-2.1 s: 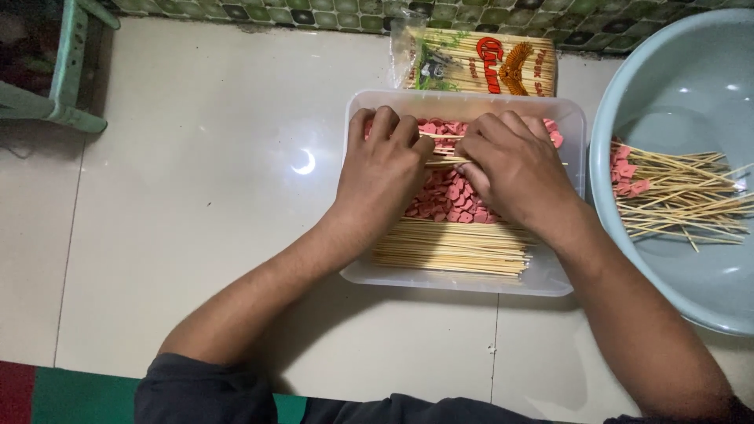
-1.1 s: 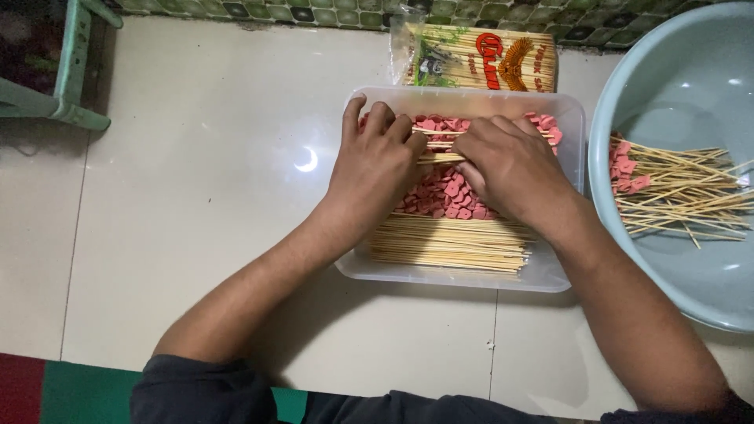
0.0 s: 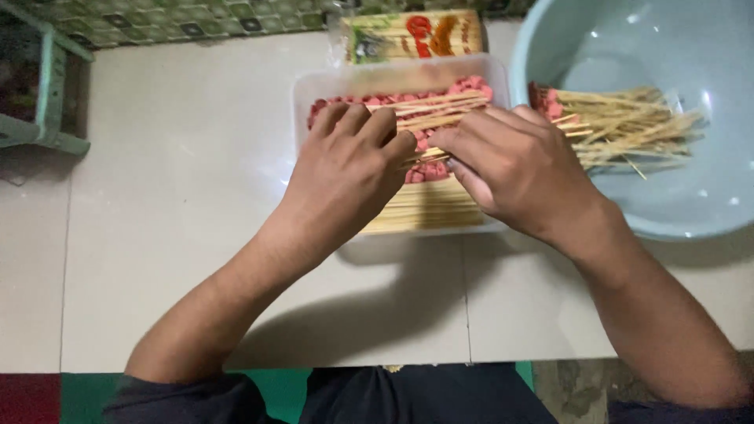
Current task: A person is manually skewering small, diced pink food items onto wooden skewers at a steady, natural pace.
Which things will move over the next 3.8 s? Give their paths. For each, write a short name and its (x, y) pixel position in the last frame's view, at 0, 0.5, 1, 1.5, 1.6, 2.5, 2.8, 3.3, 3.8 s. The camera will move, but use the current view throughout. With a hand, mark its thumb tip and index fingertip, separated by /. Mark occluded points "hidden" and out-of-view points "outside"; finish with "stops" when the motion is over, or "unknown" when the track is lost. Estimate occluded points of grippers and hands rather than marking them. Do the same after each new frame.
bunch of wooden skewers with pink tips: (469, 144) (608, 169) (697, 167) (702, 163) (699, 162) (641, 157) (638, 159) (648, 171) (660, 184)
left hand: (402, 155)/(392, 150) (519, 163)/(513, 152) (603, 170)/(613, 133) (604, 184)/(614, 151) (602, 175)/(604, 151) (555, 172)/(545, 168) (558, 168)/(551, 159) (571, 173)/(568, 150) (537, 207)/(534, 167)
right hand: (456, 155)/(439, 136) (578, 177)/(568, 153) (656, 180)/(651, 152) (695, 181)/(670, 156) (687, 176)/(663, 156) (637, 167)/(612, 152) (632, 171)/(608, 155) (653, 173)/(626, 154) (604, 205)/(583, 181)

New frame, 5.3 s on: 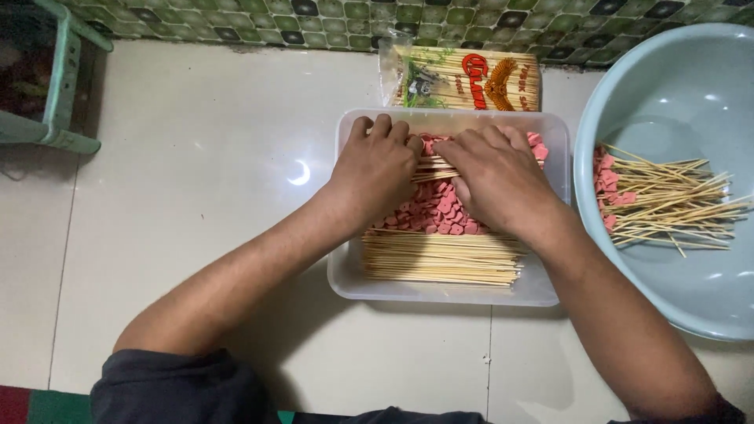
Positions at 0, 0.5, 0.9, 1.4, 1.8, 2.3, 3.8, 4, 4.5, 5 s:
small bunch of wooden skewers with pink tips: (455, 167) (469, 159) (485, 161) (564, 191) (619, 203) (678, 211) (704, 219) (701, 224) hidden hidden
left hand: (402, 183)/(405, 147) (405, 173)/(410, 147) (420, 173)/(427, 150) (519, 191)/(497, 178) (544, 206)/(544, 199) (616, 220)/(621, 206) (646, 225)/(661, 205) (643, 234)/(665, 201) (581, 237)/(597, 199) (502, 240)/(517, 194)
right hand: (459, 183)/(443, 151) (458, 175)/(449, 156) (476, 172)/(470, 160) (566, 198)/(552, 172) (610, 212)/(592, 189) (690, 225)/(668, 198) (702, 226)/(686, 211) (700, 224)/(691, 205) (644, 245)/(636, 208) (566, 241)/(554, 212)

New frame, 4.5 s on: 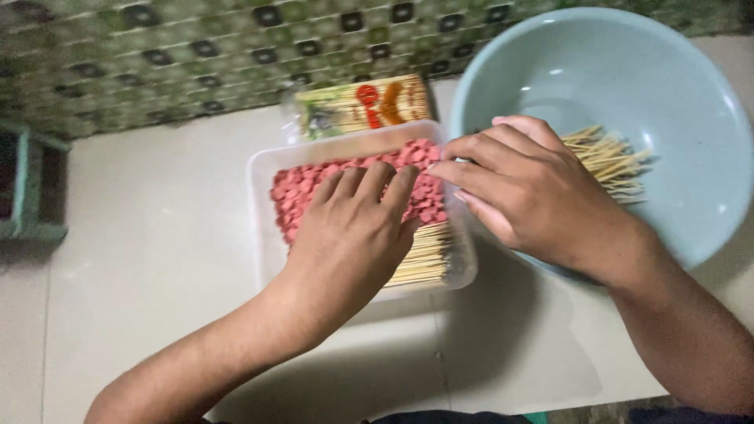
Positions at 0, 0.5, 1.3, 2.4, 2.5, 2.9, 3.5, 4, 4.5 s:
single wooden skewer: hidden hidden hidden hidden hidden hidden (335, 245) (331, 238) (344, 225)
left hand: (408, 213)/(400, 171) (341, 247)/(329, 198) (307, 279)/(308, 262) (301, 281)/(308, 268) (304, 280)/(309, 273) (303, 274)/(308, 270) (300, 257)/(299, 250) (287, 256)/(291, 248) (284, 252)/(282, 235)
right hand: (469, 196)/(436, 165) (390, 225)/(360, 203) (357, 257)/(346, 243) (369, 255)/(345, 241) (367, 254)/(347, 240) (361, 252)/(357, 248) (347, 250)/(342, 248) (340, 243)/(322, 239) (351, 232)/(334, 225)

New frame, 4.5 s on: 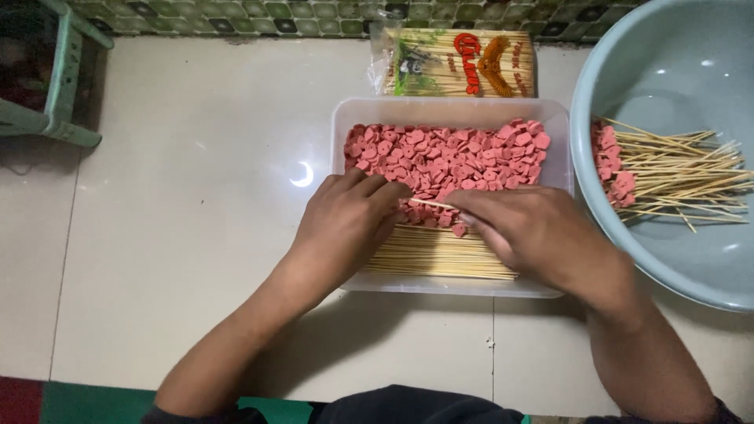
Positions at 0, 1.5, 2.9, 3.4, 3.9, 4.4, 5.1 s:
single wooden skewer: (476, 211) (507, 207) (503, 212) (488, 185) (480, 174) (463, 165) (458, 154)
left hand: (397, 215)/(404, 197) (400, 203)/(398, 197) (401, 191)/(403, 179) (385, 184)/(392, 169) (378, 176)/(386, 163) (360, 154)/(361, 148) (361, 152)/(360, 148)
right hand: (480, 221)/(462, 207) (488, 211)/(468, 199) (486, 214)/(462, 185) (467, 187)/(437, 175) (461, 174)/(437, 164) (468, 170)/(452, 163) (469, 186)/(461, 163)

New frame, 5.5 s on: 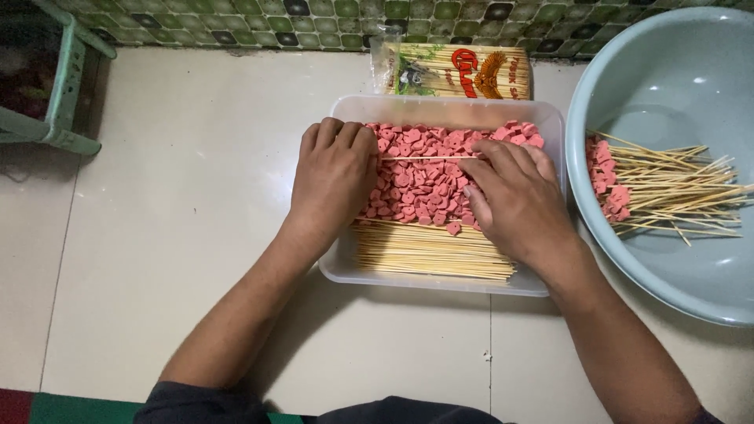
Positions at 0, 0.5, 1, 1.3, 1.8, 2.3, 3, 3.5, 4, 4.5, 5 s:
single wooden skewer: hidden hidden hidden hidden (447, 224) (452, 221) (507, 220) (508, 222) (508, 218) (510, 214) (506, 212)
left hand: (368, 157)/(368, 148) (393, 228)/(401, 219) (387, 243)/(397, 230) (386, 234)/(391, 230) (391, 233)/(393, 229) (381, 209)/(380, 209) (392, 202)/(390, 194) (395, 199)/(391, 190) (397, 201)/(395, 195) (393, 205)/(398, 198) (391, 209)/(398, 203)
right hand: (466, 189)/(462, 166) (453, 227)/(446, 223) (442, 258)/(445, 248) (445, 259)/(447, 250) (446, 246)/(451, 246) (461, 217)/(465, 219) (459, 217)/(439, 205) (461, 221)/(440, 208) (462, 215)/(440, 198) (462, 215)/(439, 197) (454, 217)/(433, 202)

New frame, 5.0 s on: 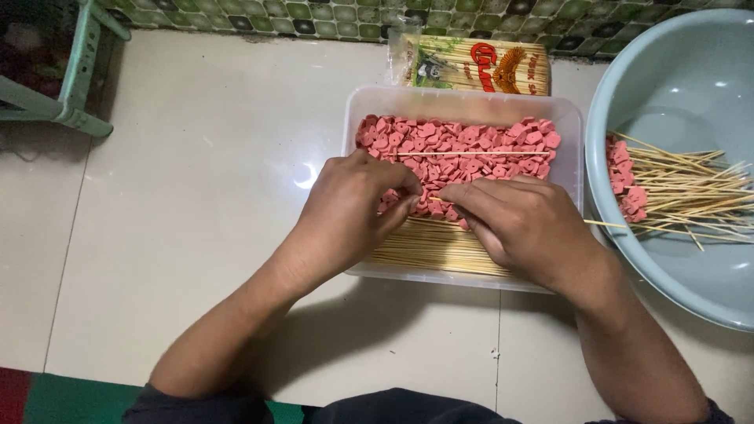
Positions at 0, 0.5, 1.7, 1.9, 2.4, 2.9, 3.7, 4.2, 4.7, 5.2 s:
single wooden skewer: (523, 211) (510, 203) (474, 161) stops
left hand: (404, 203)/(411, 197) (396, 200)/(396, 193) (380, 161)/(385, 155) (381, 157)/(386, 147) (378, 161)/(382, 146) (409, 222)/(412, 207) (395, 235)/(411, 226) (392, 227)/(406, 221) (391, 225)/(404, 220) (387, 219)/(396, 210)
right hand: (469, 214)/(448, 198) (464, 203)/(454, 193) (479, 191)/(468, 162) (477, 193)/(469, 160) (476, 198)/(470, 162) (481, 223)/(481, 214) (453, 246)/(458, 243) (454, 254)/(455, 247) (454, 246)/(455, 245) (468, 230)/(482, 235)

